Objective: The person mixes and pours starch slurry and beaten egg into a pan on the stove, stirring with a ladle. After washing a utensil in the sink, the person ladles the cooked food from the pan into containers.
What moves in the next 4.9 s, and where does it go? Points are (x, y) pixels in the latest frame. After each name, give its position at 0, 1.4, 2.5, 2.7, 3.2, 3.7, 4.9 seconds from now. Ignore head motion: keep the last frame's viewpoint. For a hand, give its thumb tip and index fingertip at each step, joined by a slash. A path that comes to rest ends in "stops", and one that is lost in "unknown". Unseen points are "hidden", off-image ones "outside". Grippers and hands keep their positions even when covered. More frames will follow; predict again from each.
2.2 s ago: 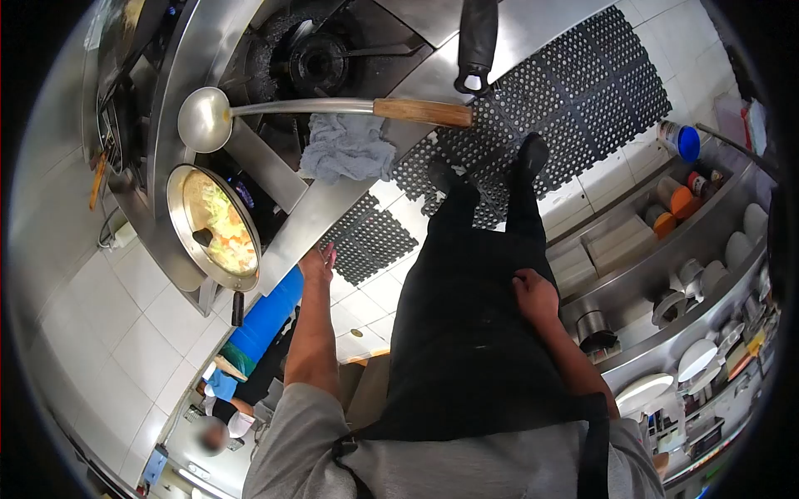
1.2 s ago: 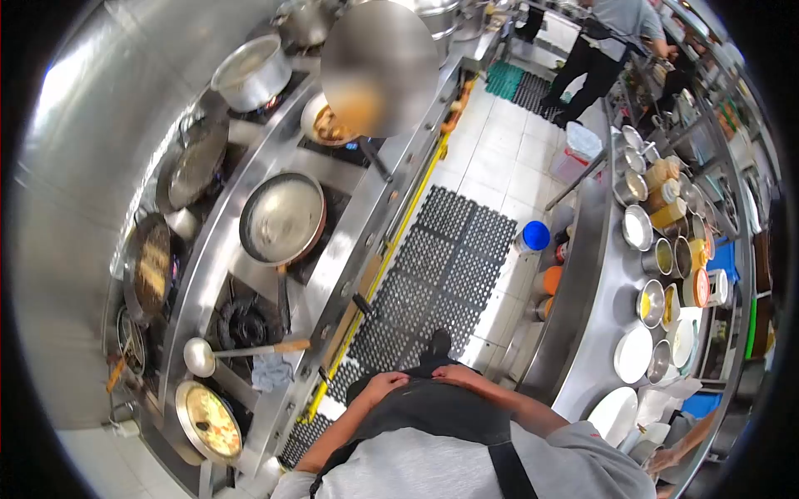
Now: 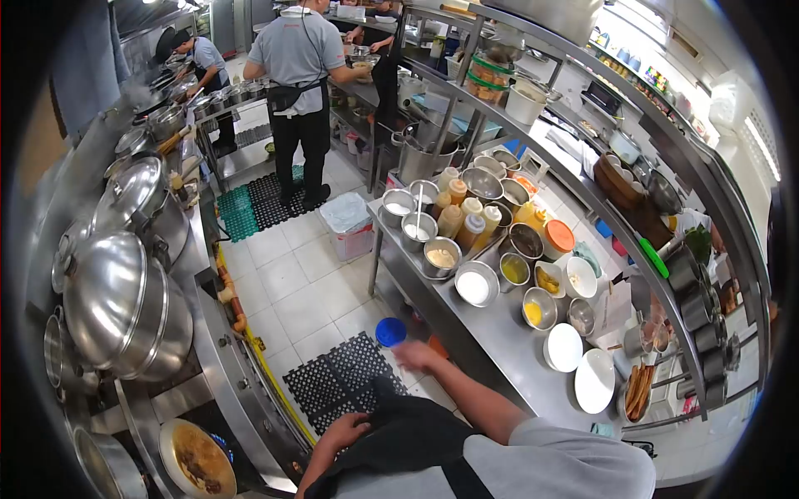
small steel bowl of white starch slurry: (476, 284) (476, 284) (476, 284) (476, 284) (476, 284) (476, 284) (501, 364)
slotted steel spoon with black grip: hidden (410, 139) (412, 110) (409, 108) (388, 104) (365, 266) (530, 396)
left hand: (369, 425)/(366, 418) (287, 346)/(290, 353) (282, 323)/(284, 328) (286, 312)/(288, 318) (343, 217)/(357, 224) (395, 276)/(400, 288) (485, 355)/(490, 359)
right hand: (395, 358)/(394, 356) (424, 146)/(424, 146) (431, 110)/(433, 112) (431, 102)/(432, 102) (410, 93)/(415, 93) (379, 303)/(379, 303) (523, 424)/(534, 404)

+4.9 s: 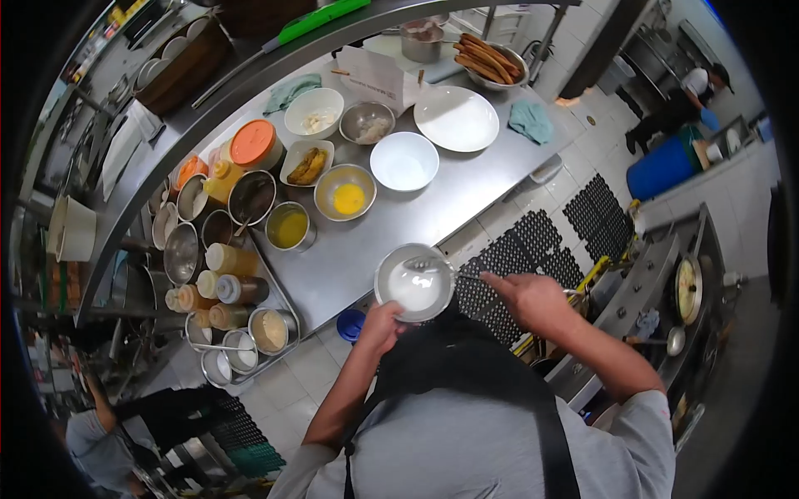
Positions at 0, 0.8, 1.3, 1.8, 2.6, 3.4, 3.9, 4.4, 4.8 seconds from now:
small steel bowl of white starch slurry: (415, 283) (549, 249) (624, 238) (651, 250) (652, 258) (648, 277) (649, 281) stops
slotted steel spoon with black grip: (474, 277) (613, 261) (651, 278) (664, 285) (660, 294) (652, 307) (641, 305) (651, 308) (653, 331)
left hand: (401, 307)/(405, 290) (526, 239)/(526, 240) (608, 236)/(609, 241) (639, 241)/(637, 247) (641, 245)/(639, 250) (641, 264)/(637, 268) (640, 273)/(640, 269) (644, 263)/(636, 269) (646, 267)/(635, 278)
right hand: (511, 296)/(489, 276) (631, 287)/(622, 261) (650, 297)/(654, 278) (658, 304)/(666, 285) (652, 296)/(661, 296) (649, 307)/(647, 311) (632, 313)/(639, 308) (643, 323)/(649, 317) (646, 341)/(653, 331)

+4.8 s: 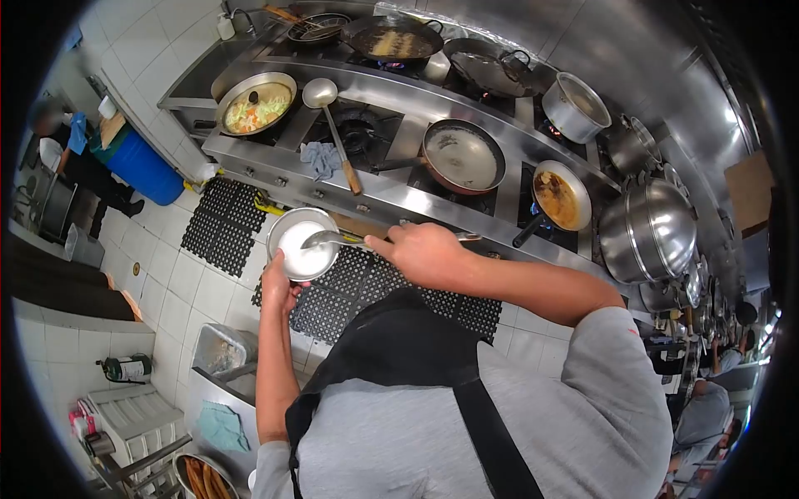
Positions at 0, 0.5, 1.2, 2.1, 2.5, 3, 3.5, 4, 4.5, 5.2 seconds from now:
small steel bowl of white starch slurry: (303, 245) (317, 232) (320, 239) (329, 246) (333, 239) (329, 243) (329, 250) stops
slotted steel spoon with black grip: (377, 242) (374, 218) (367, 252) (381, 262) (381, 245) (376, 235) (370, 269) (377, 269) (376, 253) (379, 249)
left hand: (279, 247)/(298, 252) (288, 237)/(309, 242) (296, 248)/(300, 244) (304, 252)/(324, 254) (306, 246)/(322, 246) (302, 248)/(315, 247) (304, 255)/(308, 251) (306, 252)/(318, 252) (310, 251)/(327, 254) (306, 255)/(314, 252)
right hand: (399, 254)/(376, 238) (404, 233)/(378, 213) (384, 268)/(371, 251) (402, 277)/(387, 264) (417, 263)/(389, 240) (410, 252)/(383, 230) (389, 278)/(374, 262) (393, 278)/(382, 267) (399, 264)/(384, 249) (407, 263)/(385, 245)

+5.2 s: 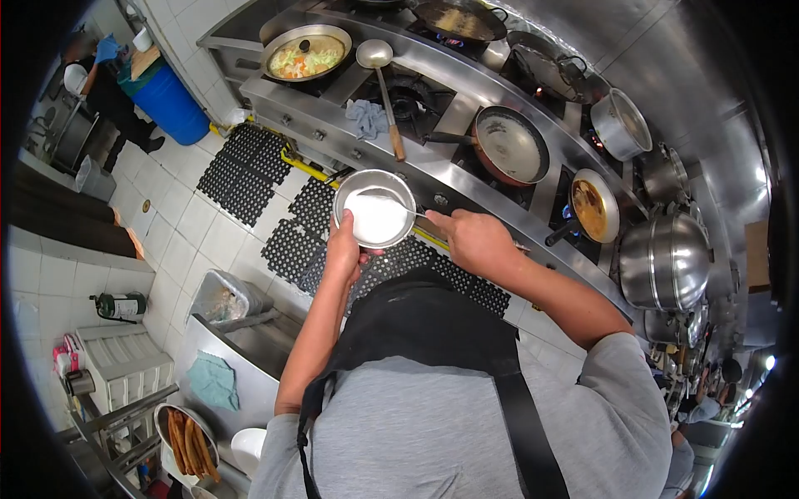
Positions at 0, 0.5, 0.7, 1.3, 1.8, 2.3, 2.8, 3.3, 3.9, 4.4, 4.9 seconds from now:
small steel bowl of white starch slurry: (375, 210) (375, 206) (375, 207) (405, 218) (436, 223) (513, 233) (566, 224) (578, 218) (551, 225) (563, 217) (602, 184)
slotted steel spoon with black grip: (429, 218) (424, 243) (423, 239) (455, 238) (505, 281) (578, 268) (603, 258) (622, 246) (625, 238) (613, 230) (626, 246)
left hand: (347, 211)/(353, 210) (347, 205)/(352, 204) (346, 205)/(349, 205) (378, 211)/(383, 210) (414, 218)/(426, 229) (499, 226)/(504, 238) (557, 208)/(553, 220) (570, 201)/(565, 207) (546, 211)/(537, 225) (563, 207)/(552, 219) (596, 174)/(592, 183)
right hand: (457, 238)/(436, 215) (435, 252)/(423, 239) (436, 251)/(422, 237) (469, 259)/(460, 237) (508, 292)/(493, 287) (590, 298)/(589, 280) (611, 295)/(612, 279) (625, 277)/(617, 268) (628, 260)/(628, 253) (614, 248)/(615, 243) (629, 258)/(629, 253)

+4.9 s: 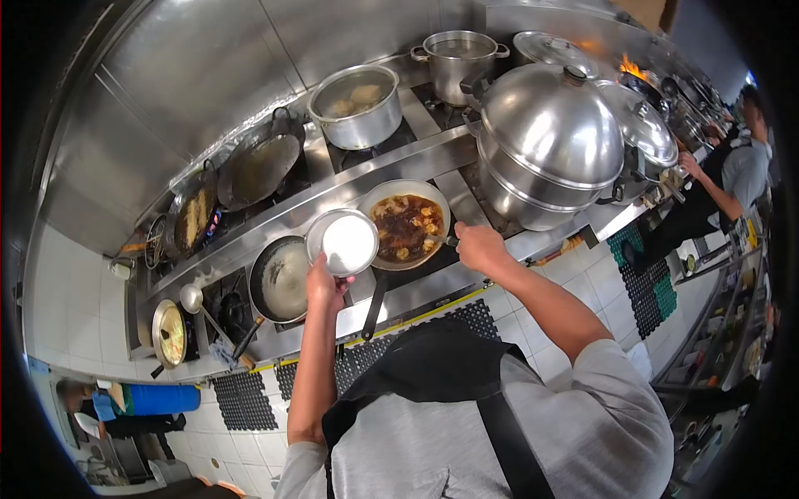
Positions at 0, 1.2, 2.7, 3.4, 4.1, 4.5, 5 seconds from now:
small steel bowl of white starch slurry: (342, 242) (358, 212) (352, 216) (345, 214) (345, 199) (358, 199) (350, 212)
left hand: (320, 252)/(334, 254) (338, 216)/(327, 218) (333, 221)/(324, 222) (325, 217)/(310, 222) (325, 204)/(316, 202) (336, 203)/(322, 201) (329, 216)/(313, 215)
right hand: (463, 245)/(462, 237) (456, 258)/(459, 253) (458, 256)/(458, 250) (451, 253)/(452, 247) (453, 252)/(452, 246) (455, 252)/(453, 247) (462, 255)/(461, 250)

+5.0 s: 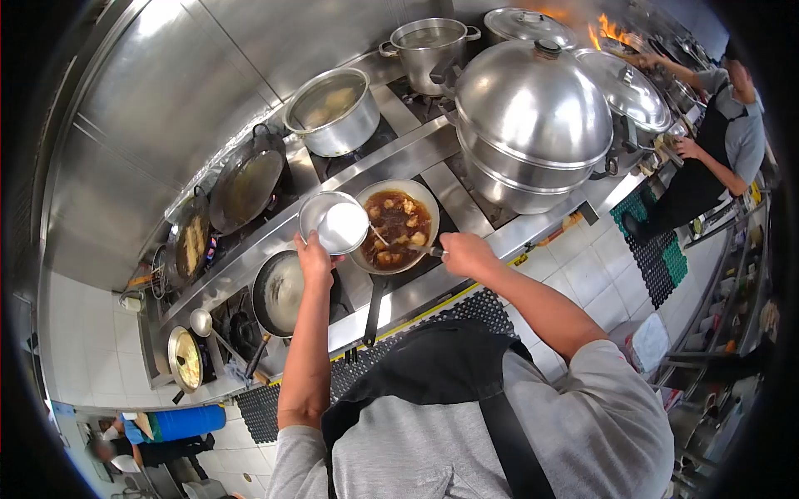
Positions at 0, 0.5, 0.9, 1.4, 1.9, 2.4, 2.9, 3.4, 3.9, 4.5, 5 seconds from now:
small steel bowl of white starch slurry: (335, 223) (324, 226) (321, 228) (332, 225) (343, 218) (336, 226) (337, 225) (310, 258) (284, 354) (277, 390) (281, 387)
slotted steel spoon with black grip: (431, 251) (436, 239) (433, 236) (425, 248) (441, 242) (431, 235) (423, 250) (437, 241) (416, 247) (424, 236) (413, 251)
left hand: (313, 231)/(299, 230) (303, 242)/(307, 240) (299, 240)/(297, 243) (311, 234)/(296, 239) (322, 227)/(309, 224) (316, 233)/(307, 229) (316, 234)/(315, 233) (291, 273)/(303, 273) (270, 370)/(281, 368) (270, 406)/(279, 402) (270, 403)/(281, 399)
right hand: (451, 253)/(450, 248) (447, 246)/(451, 241) (447, 244)/(447, 237) (444, 252)/(443, 248) (458, 246)/(455, 241) (449, 243)/(446, 239) (441, 256)/(445, 250) (446, 245)/(450, 240) (434, 255)/(436, 248) (442, 246)/(446, 242) (433, 258)/(436, 253)

